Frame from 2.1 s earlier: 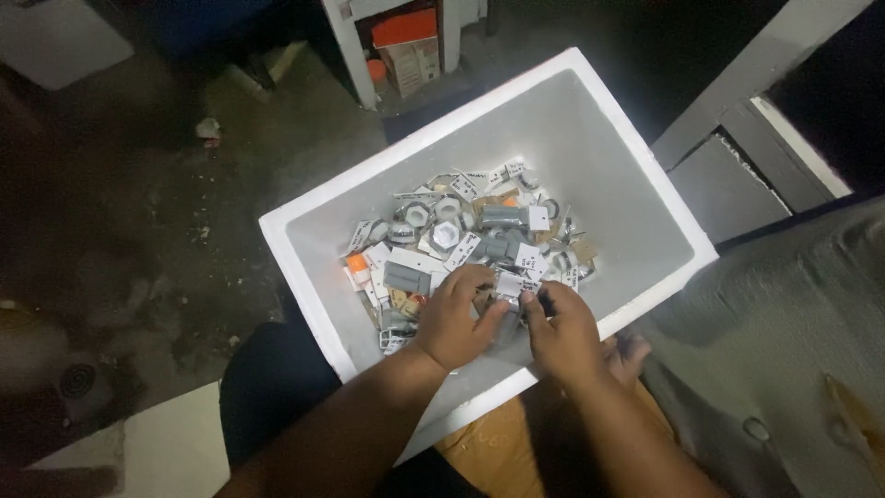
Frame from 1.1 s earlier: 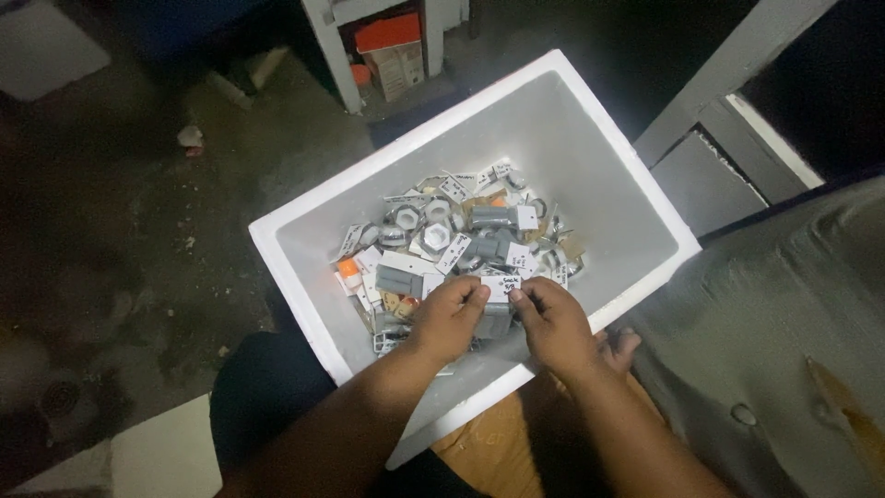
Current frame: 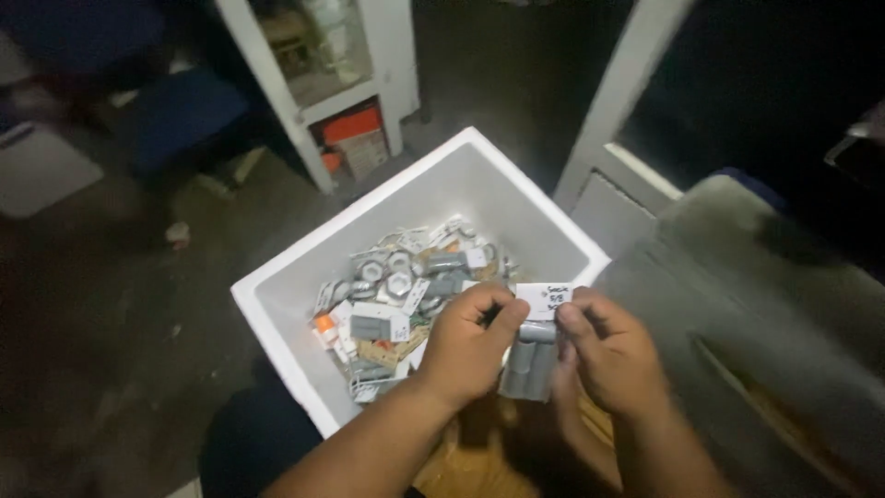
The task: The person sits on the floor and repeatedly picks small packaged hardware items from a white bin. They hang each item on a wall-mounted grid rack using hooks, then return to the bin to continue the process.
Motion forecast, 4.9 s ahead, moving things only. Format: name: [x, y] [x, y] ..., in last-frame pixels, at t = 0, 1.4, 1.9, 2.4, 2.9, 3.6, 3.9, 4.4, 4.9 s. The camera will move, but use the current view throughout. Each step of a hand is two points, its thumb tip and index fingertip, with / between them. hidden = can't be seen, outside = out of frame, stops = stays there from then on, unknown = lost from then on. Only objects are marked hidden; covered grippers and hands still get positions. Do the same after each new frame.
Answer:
gray pipe socket packet with white label: [534, 340] outside outside outside outside hidden hidden hidden hidden
left hand: [521, 304]/[521, 319] outside outside [853, 368]/[861, 291] [764, 343]/[765, 293] [558, 356]/[572, 337] [468, 371]/[486, 355] [408, 322]/[410, 313] [402, 362]/[405, 339]
right hand: [566, 309]/[560, 330] outside outside outside outside [587, 332]/[594, 335] [485, 349]/[496, 359] [455, 337]/[457, 331] [453, 337]/[460, 335]

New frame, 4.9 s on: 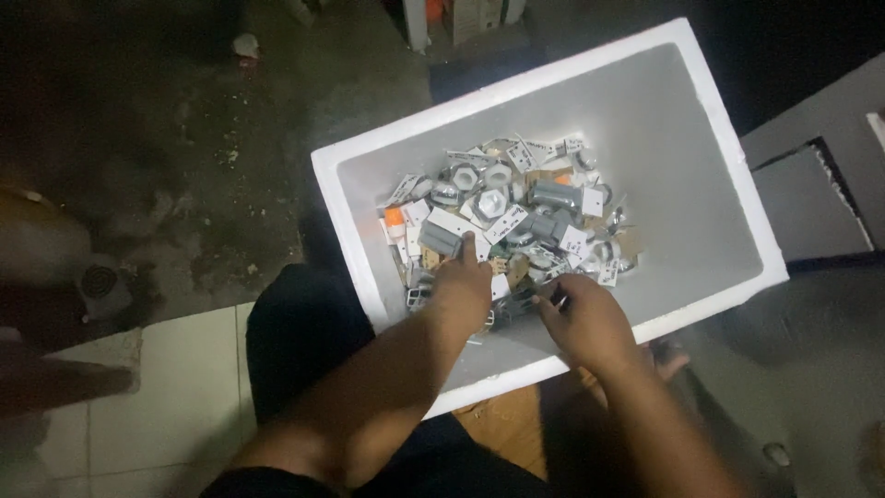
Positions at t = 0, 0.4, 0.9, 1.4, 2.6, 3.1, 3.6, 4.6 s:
gray pipe socket packet with white label: [445, 242] [458, 260] [532, 273] [535, 283] [548, 289] [579, 337] [813, 458] hidden
left hand: [469, 300]/[478, 274] [466, 282]/[463, 268] [545, 279]/[530, 277] [534, 264]/[535, 261] [540, 264]/[532, 272] [574, 308]/[567, 304] [836, 417]/[820, 409] unknown
right hand: [542, 301]/[548, 300] [543, 303]/[544, 301] [541, 303]/[556, 269] [551, 294]/[561, 268] [573, 280]/[569, 279] [609, 306]/[596, 311] [880, 451]/[856, 426] unknown

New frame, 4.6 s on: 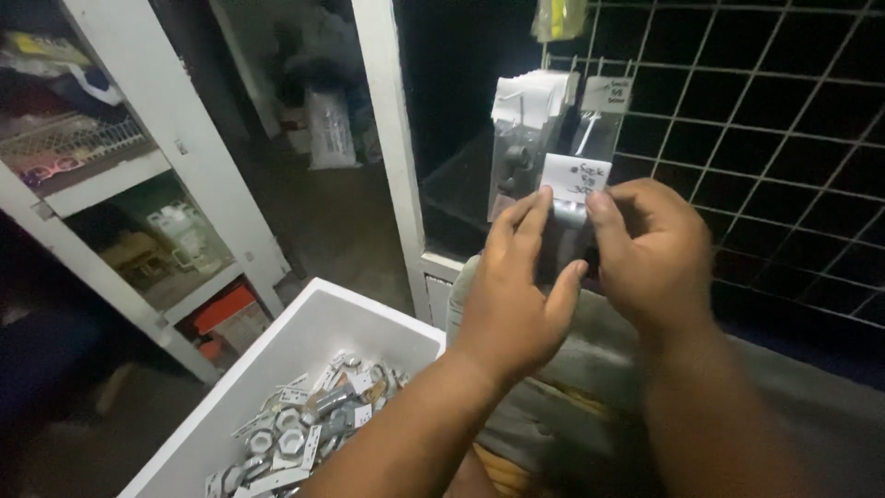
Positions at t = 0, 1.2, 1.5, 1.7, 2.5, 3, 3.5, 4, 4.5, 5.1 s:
gray pipe socket packet with white label: [568, 210] [602, 138] [602, 138] [602, 138] hidden hidden hidden hidden hidden hidden
gray pipe socket packet with white label: hidden hidden hidden hidden hidden outside outside outside [318, 467] [338, 446]
left hand: [579, 268]/[549, 192] [570, 308]/[562, 246] [581, 296]/[573, 233] [560, 330]/[557, 272] [329, 475]/[335, 461] [266, 479]/[269, 470] outside outside [306, 449]/[312, 440] [307, 486]/[313, 491]
right hand: [596, 199]/[590, 209] [631, 145]/[630, 130] [627, 175]/[635, 173] [590, 259]/[591, 259] [357, 455]/[356, 449] [361, 469]/[363, 457] [353, 470]/[356, 456] [356, 465]/[362, 453] [357, 473]/[338, 437] [355, 433]/[377, 452]

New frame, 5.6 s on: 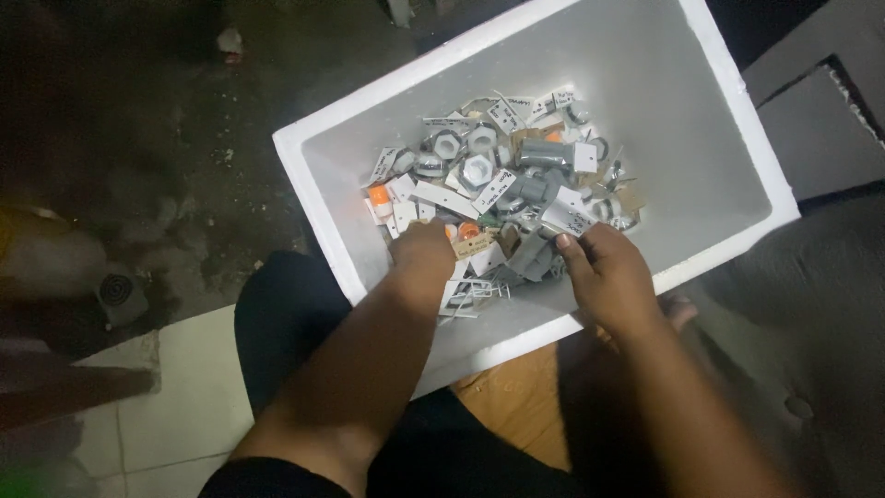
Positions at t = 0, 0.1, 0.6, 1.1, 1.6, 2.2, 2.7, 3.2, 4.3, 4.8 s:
gray pipe socket packet with white label: hidden hidden hidden hidden [511, 195] [502, 214] stops
clear hardware bag with pink sticker: hidden hidden hidden hidden hidden hidden hidden hidden [500, 190] [546, 222]
left hand: [440, 251]/[437, 234] [439, 253]/[434, 232] [434, 268]/[428, 256] [465, 250]/[453, 242] [494, 211]/[482, 182] [510, 288]/[479, 259] [443, 238]/[448, 201] [454, 234]/[449, 225] [490, 218]/[498, 189] [513, 216]/[531, 215]
right hand: [565, 233]/[574, 261] [567, 233]/[573, 259] [571, 230]/[574, 255] [568, 226]/[574, 252] [568, 231]/[570, 255] [568, 225]/[566, 245] [572, 232]/[569, 251] [578, 230]/[575, 250] [558, 224]/[567, 245] [613, 217]/[569, 237]

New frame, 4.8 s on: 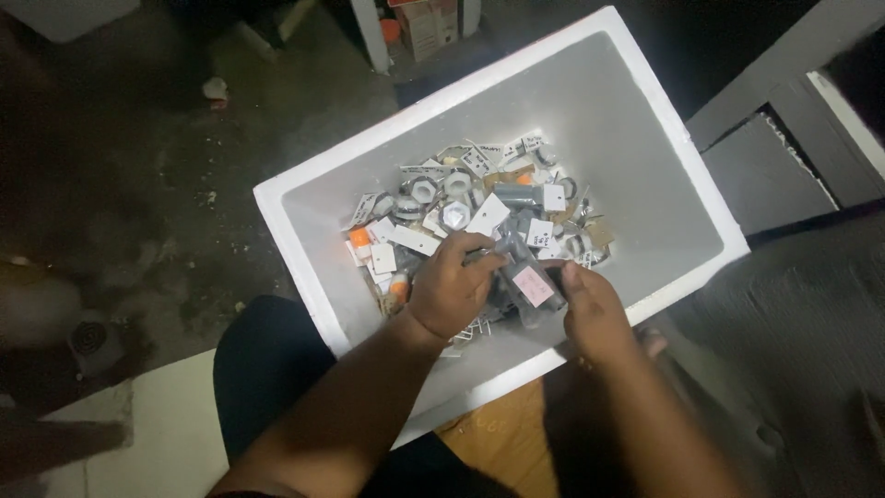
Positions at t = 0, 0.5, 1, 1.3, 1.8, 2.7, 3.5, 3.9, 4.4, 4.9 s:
clear hardware bag with pink sticker: [516, 263] [510, 256] [518, 245] [507, 254] [524, 266] [545, 272] [560, 284] [673, 345] outside hidden
left hand: [485, 258]/[502, 257] [483, 254]/[489, 252] [517, 269]/[501, 239] [503, 261]/[497, 242] [510, 294]/[499, 278] [533, 299]/[512, 312] [559, 312]/[542, 281] [677, 377]/[673, 346] outside unknown
right hand: [576, 258]/[539, 276] [526, 292]/[527, 280] [518, 298]/[526, 274] [511, 297]/[524, 257] [537, 276]/[541, 283] [580, 253]/[566, 270] [597, 260]/[588, 276] [749, 321]/[724, 328] outside unknown

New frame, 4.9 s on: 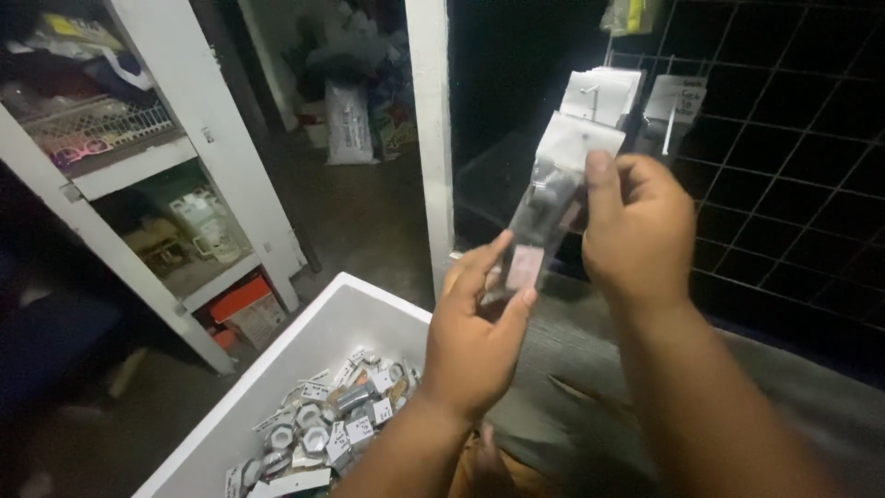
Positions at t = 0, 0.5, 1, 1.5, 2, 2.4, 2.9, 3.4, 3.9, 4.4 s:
clear hardware bag with pink sticker: [552, 205] [556, 167] [549, 167] [578, 156] [585, 155] hidden hidden hidden hidden hidden
left hand: [526, 295]/[512, 234] [533, 261]/[513, 212] [536, 257]/[511, 212] [579, 297]/[573, 233] [555, 331]/[553, 270] [470, 411]/[474, 381] [390, 474]/[396, 445] [293, 466]/[300, 455] outside [298, 496]/[302, 490]
right hand: [598, 153]/[582, 186] [597, 103]/[576, 137] [596, 102]/[576, 135] [612, 119]/[616, 142] [611, 236]/[618, 240] [506, 362]/[512, 380] [395, 429]/[410, 433] [381, 445]/[391, 440] [376, 463]/[389, 449] [376, 465]/[390, 452]

